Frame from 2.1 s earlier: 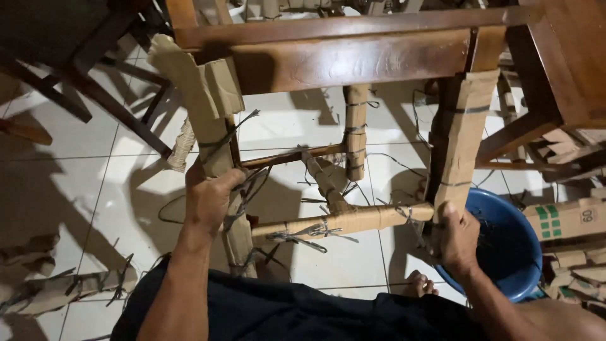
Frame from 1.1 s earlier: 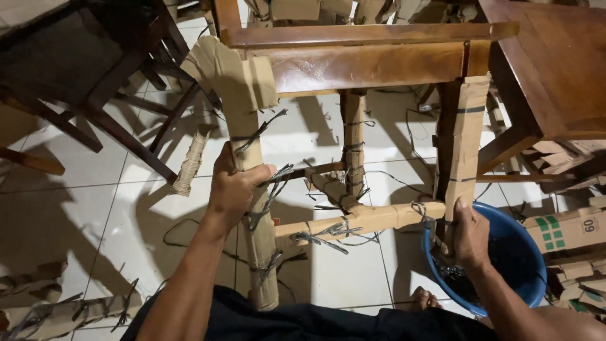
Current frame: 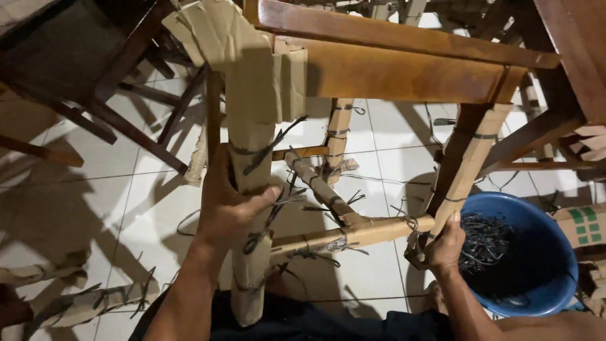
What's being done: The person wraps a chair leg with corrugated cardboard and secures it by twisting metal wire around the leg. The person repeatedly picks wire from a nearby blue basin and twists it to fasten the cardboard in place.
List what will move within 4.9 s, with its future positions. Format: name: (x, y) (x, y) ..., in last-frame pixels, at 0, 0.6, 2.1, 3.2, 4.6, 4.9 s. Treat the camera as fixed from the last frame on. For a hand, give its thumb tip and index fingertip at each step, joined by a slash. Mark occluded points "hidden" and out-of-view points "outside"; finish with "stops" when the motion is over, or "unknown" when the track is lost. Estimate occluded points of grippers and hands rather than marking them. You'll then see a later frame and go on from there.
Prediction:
wooden chair with cardboard-wrapped legs: (360, 123) (349, 91) (365, 82) (376, 65) (358, 59) (355, 56)
left hand: (279, 187)/(256, 145) (274, 136)/(239, 88) (283, 108)/(270, 94) (302, 59)/(272, 36) (359, 50)/(345, 36) (384, 46)/(352, 29)
right hand: (456, 214)/(436, 223) (452, 194)/(430, 212) (454, 209)/(425, 229) (454, 202)/(431, 225) (441, 191)/(428, 203) (440, 192)/(429, 201)

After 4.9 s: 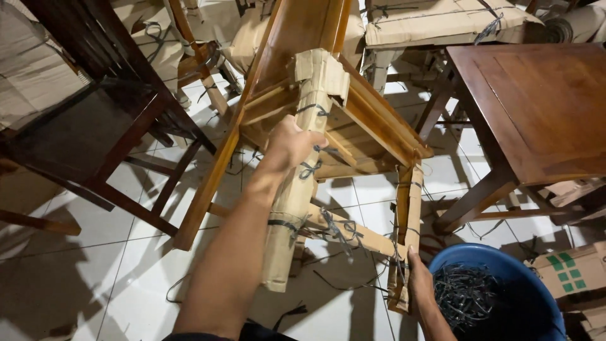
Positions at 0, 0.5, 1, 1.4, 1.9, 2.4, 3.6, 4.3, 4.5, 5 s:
wooden chair with cardboard-wrapped legs: (317, 137) (321, 133) (313, 130) (311, 134) (309, 137) (310, 139) (305, 141) (307, 141) (307, 138) (301, 134)
left hand: (326, 142)/(306, 125) (354, 142)/(318, 121) (364, 155)/(326, 122) (366, 157)/(334, 131) (377, 160)/(347, 139) (383, 153)/(360, 151) (376, 163)/(353, 147) (376, 166)/(355, 151) (376, 164)/(355, 151) (235, 174)/(206, 161)
right hand: (411, 248)/(406, 256) (410, 249)/(407, 246) (399, 247)/(385, 255) (389, 249)/(376, 255) (384, 243)/(372, 246) (381, 243)/(370, 249) (374, 263)/(370, 265) (371, 257)/(371, 259) (375, 239)/(374, 243) (369, 168)/(388, 170)

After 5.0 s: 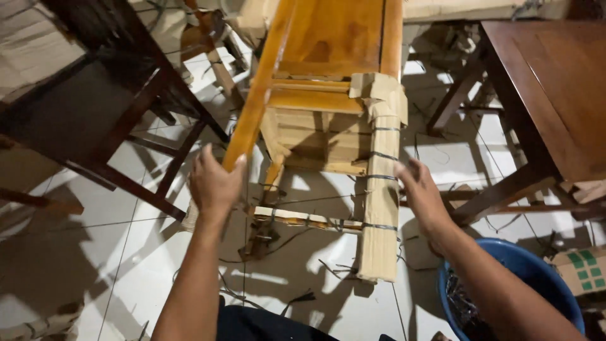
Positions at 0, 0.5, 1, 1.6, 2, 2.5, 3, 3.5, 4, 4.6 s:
wooden chair with cardboard-wrapped legs: (317, 118) (314, 123) (331, 124) (343, 132) (342, 138) (344, 149) (347, 158) (347, 155) (347, 162) (349, 166)
left hand: (244, 160)/(212, 145) (244, 191)/(228, 190) (279, 195)/(264, 193) (294, 200)/(280, 205) (303, 216)/(286, 225) (308, 239)/(292, 245) (286, 221)/(290, 234) (279, 216)/(286, 216) (279, 212)/(286, 209) (280, 208)/(288, 214)
right hand: (396, 161)/(412, 162) (369, 203)/(395, 175) (428, 183)/(437, 160) (423, 185)/(456, 152) (434, 195)/(464, 161) (445, 211)/(476, 175) (460, 222)/(472, 187) (471, 230)/(476, 201) (469, 228)/(476, 202) (469, 226)/(473, 204)

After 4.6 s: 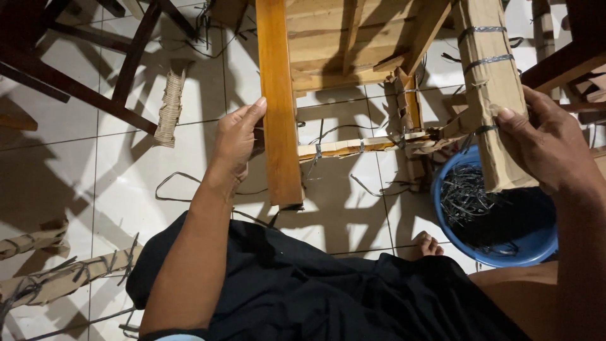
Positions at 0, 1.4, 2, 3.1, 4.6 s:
wooden chair with cardboard-wrapped legs: (355, 38) (358, 34) (356, 45) (358, 39) (358, 22)
right hand: (501, 113)/(507, 89) (509, 110)/(516, 86) (506, 106)/(509, 91) (506, 103)/(500, 98) (479, 125)/(509, 92)

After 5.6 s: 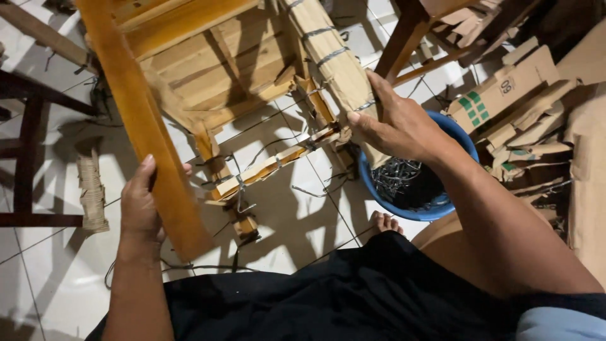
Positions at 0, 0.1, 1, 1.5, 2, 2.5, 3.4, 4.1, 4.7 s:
wooden chair with cardboard-wrapped legs: (223, 62) (220, 54) (225, 44) (224, 33) (218, 34) (164, 59) stops
curved corrugated cardboard sheet: (535, 109) (535, 109) (535, 109) (548, 85) outside (62, 116) (83, 176) (125, 157) (95, 173)
left hand: (152, 157)/(175, 164) (153, 155)/(175, 159) (150, 153)/(174, 159) (152, 147)/(172, 151) (147, 152)/(168, 161) (131, 177)/(197, 128) (159, 181)/(153, 176) (144, 164)/(151, 162) (142, 176)/(162, 178)
right hand: (345, 120)/(360, 74) (356, 116)/(364, 77) (508, 146)/(506, 144) (488, 137)/(494, 137) (560, 107)/(572, 109) (332, 158)/(328, 134) (228, 212)/(237, 212) (189, 132)/(186, 127) (200, 176)/(205, 152)

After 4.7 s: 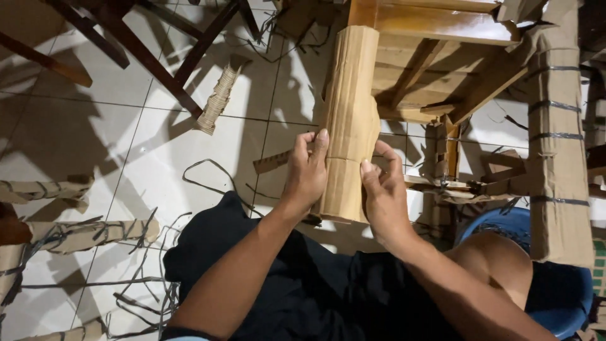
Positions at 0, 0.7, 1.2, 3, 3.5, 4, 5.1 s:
blue basin of wire ties: (521, 270) (521, 270) (521, 270) (458, 280) (401, 208) stops
left hand: (324, 134)/(321, 141) (376, 107)/(331, 75) (376, 107)/(334, 64) (357, 142)/(365, 90) (356, 143)/(363, 92) (356, 147)/(362, 95) (371, 135)/(361, 91)
right hand: (369, 164)/(377, 146) (365, 168)/(371, 148) (325, 195)/(362, 144) (404, 295)/(400, 287) (369, 248)/(364, 244) (441, 325)/(451, 323) (411, 229)/(403, 231)

